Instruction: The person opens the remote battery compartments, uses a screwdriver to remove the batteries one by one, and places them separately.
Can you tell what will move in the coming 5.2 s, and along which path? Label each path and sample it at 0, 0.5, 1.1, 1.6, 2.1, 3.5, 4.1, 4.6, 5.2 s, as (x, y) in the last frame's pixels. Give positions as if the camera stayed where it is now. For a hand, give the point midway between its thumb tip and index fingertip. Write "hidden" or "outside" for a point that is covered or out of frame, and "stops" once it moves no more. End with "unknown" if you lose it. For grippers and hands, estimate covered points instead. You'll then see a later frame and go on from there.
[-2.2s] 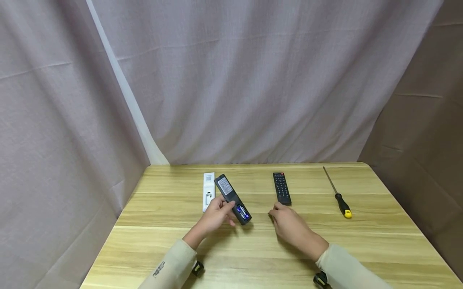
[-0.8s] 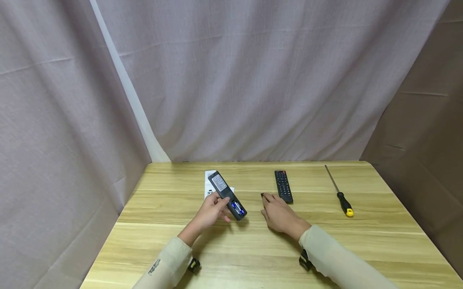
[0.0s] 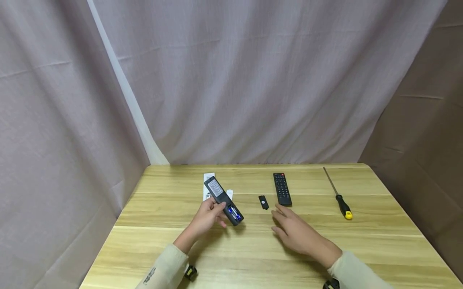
black remote with white back label: (224, 201) (224, 202) (224, 202) (222, 204) (220, 201) (225, 182) (227, 181) stops
black and yellow screwdriver: (338, 195) (338, 195) (338, 196) (339, 196) (338, 195) (290, 216) (288, 216) (279, 212) (279, 213)
blue battery: (233, 214) (232, 215) (234, 215) (232, 217) (229, 215) (236, 194) stops
blue battery: (236, 212) (235, 213) (237, 213) (235, 215) (232, 212) (239, 191) stops
left hand: (234, 202) (234, 203) (236, 204) (233, 205) (230, 202) (236, 183) (238, 183) stops
right hand: (280, 217) (301, 220) (345, 200) (349, 202) (348, 198) (299, 222) (296, 222) (288, 219) (289, 219)

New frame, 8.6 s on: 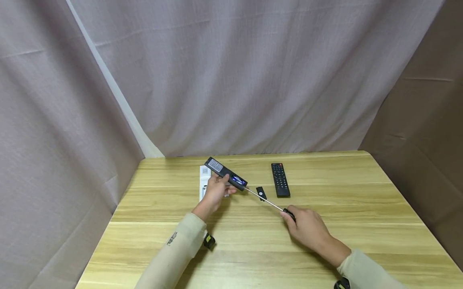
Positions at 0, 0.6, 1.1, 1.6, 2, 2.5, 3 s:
blue battery: (238, 181) (237, 181) (238, 181) (239, 182) (240, 183) (241, 184) (254, 203)

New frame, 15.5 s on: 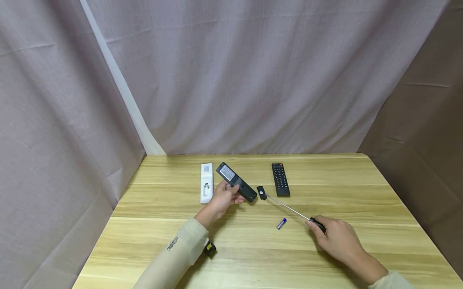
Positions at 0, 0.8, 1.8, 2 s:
black and yellow screwdriver: (310, 219) (303, 217) (303, 211) hidden
blue battery: (281, 224) (319, 260) hidden hidden

